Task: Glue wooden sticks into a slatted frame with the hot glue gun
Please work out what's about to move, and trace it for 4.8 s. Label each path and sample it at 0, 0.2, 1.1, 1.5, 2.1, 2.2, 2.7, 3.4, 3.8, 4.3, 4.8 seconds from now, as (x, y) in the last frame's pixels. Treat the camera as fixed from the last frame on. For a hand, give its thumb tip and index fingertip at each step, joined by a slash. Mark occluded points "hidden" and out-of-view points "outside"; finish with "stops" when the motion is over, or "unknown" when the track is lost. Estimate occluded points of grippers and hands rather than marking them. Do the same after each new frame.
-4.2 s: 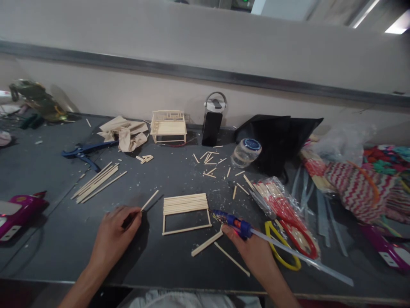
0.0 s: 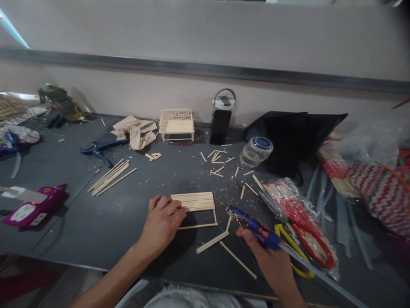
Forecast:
blue hot glue gun: (258, 228) (258, 228) (256, 232) (241, 233) (196, 228) (196, 228) (196, 226) (195, 225) (195, 225) (223, 234) (247, 230)
left hand: (185, 213)/(188, 212) (187, 211)/(190, 212) (185, 210)/(187, 210) (154, 212)/(155, 213) stops
right hand: (243, 229)/(242, 232) (243, 230)/(242, 231) (242, 232)/(242, 235) (225, 236)/(230, 239) (184, 234)/(194, 238) (184, 233)/(193, 237) (185, 230)/(191, 231) (183, 229)/(192, 233) (184, 231)/(192, 233) (205, 241)/(212, 246) (234, 229)/(238, 239)

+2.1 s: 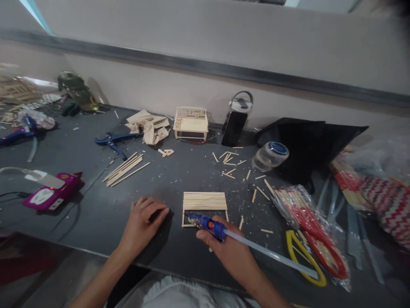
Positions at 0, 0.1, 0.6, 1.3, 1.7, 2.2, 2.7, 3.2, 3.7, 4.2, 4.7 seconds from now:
blue hot glue gun: (211, 226) (211, 226) (210, 224) (209, 223) (209, 223) (242, 234) (261, 233) (259, 230) (258, 230) (259, 231) (267, 235)
left hand: (167, 210)/(167, 211) (167, 209)/(167, 211) (167, 208)/(167, 210) (167, 208)/(168, 210) (167, 209)/(167, 210) (167, 208)/(167, 211) (168, 209)/(166, 208) (168, 209)/(166, 209) (169, 209)/(167, 208) (168, 209)/(166, 208) (148, 194)/(146, 195)
right hand: (199, 231)/(208, 236) (199, 230)/(207, 235) (200, 227)/(204, 229) (198, 226)/(206, 230) (199, 227)/(205, 230) (224, 239)/(229, 245) (249, 231)/(251, 241) (247, 228)/(248, 235) (245, 227)/(246, 233) (245, 228)/(246, 232) (255, 233)/(253, 236)

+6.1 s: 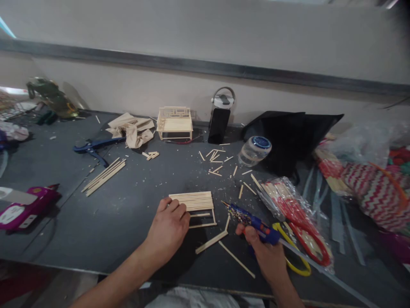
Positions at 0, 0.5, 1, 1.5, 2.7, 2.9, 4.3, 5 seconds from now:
left hand: (189, 215)/(185, 222) (194, 214)/(191, 220) (195, 213)/(193, 219) (194, 212)/(192, 217) (193, 212)/(190, 217) (181, 221)/(179, 227) (188, 214)/(188, 217) (189, 213)/(190, 215)

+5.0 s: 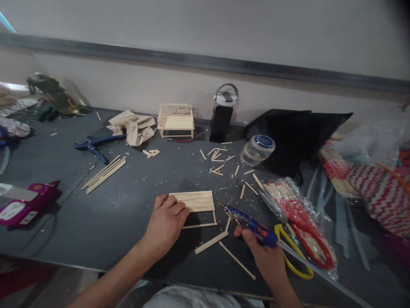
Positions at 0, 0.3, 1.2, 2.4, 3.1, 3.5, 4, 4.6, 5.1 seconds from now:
blue hot glue gun: (256, 228) (254, 228) (255, 227) (248, 216) (238, 219) (236, 218) stops
left hand: (189, 212)/(190, 215) (158, 206)/(159, 208) (191, 211)/(193, 212) (156, 228)/(151, 203) (160, 229)/(154, 204) (162, 228)/(156, 203) stops
right hand: (242, 228)/(239, 232) (243, 230)/(239, 234) (242, 228)/(238, 234) (242, 217)/(235, 215) (230, 219)/(224, 219) (228, 219)/(223, 219) stops

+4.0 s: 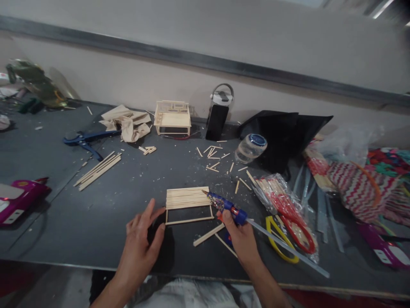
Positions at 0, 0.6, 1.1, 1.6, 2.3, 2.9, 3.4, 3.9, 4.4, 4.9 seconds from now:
blue hot glue gun: (231, 210) (231, 210) (231, 210) (245, 212) (256, 214) stops
thin wooden stick: hidden hidden hidden hidden hidden hidden hidden (101, 167) (105, 168) (173, 202)
left hand: (161, 224)/(155, 199) (161, 224)/(157, 198) (162, 225)/(158, 199) (160, 222)/(165, 211) (185, 206)/(191, 202) (185, 206)/(190, 203) (132, 181)/(135, 180) (101, 170)/(99, 179) (106, 172)/(105, 175) (164, 216)/(170, 209)
right hand: (224, 211)/(218, 212) (222, 213)/(218, 213) (224, 213)/(218, 215) (238, 211)/(227, 209) (249, 213)/(236, 215) (248, 214)/(235, 215) stops

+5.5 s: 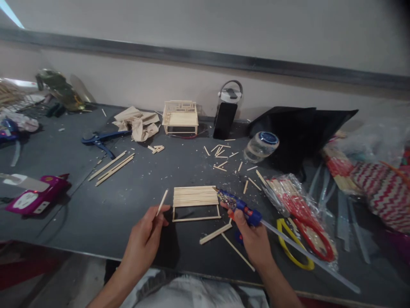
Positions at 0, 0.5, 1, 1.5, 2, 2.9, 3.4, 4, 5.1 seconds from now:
blue hot glue gun: (243, 210) (239, 210) (238, 210) (237, 210) (236, 210) (257, 214) (255, 213) (255, 219) (244, 219)
thin wooden stick: (162, 204) (163, 203) (164, 203) (166, 203) (166, 203) (196, 212) (200, 210) (176, 176) (202, 209)
left hand: (164, 215)/(169, 209) (166, 215)/(171, 209) (166, 215)/(171, 208) (166, 216)/(171, 208) (166, 215)/(171, 208) (185, 219)/(194, 209) (191, 210)/(196, 205) (171, 178)/(174, 173) (192, 204)/(190, 208)
right hand: (234, 211)/(226, 209) (230, 212)/(227, 209) (229, 213)/(227, 207) (229, 213)/(225, 210) (228, 213)/(225, 207) (249, 213)/(238, 208) (246, 213)/(235, 210) (246, 220)/(254, 212) (252, 223)/(247, 212)

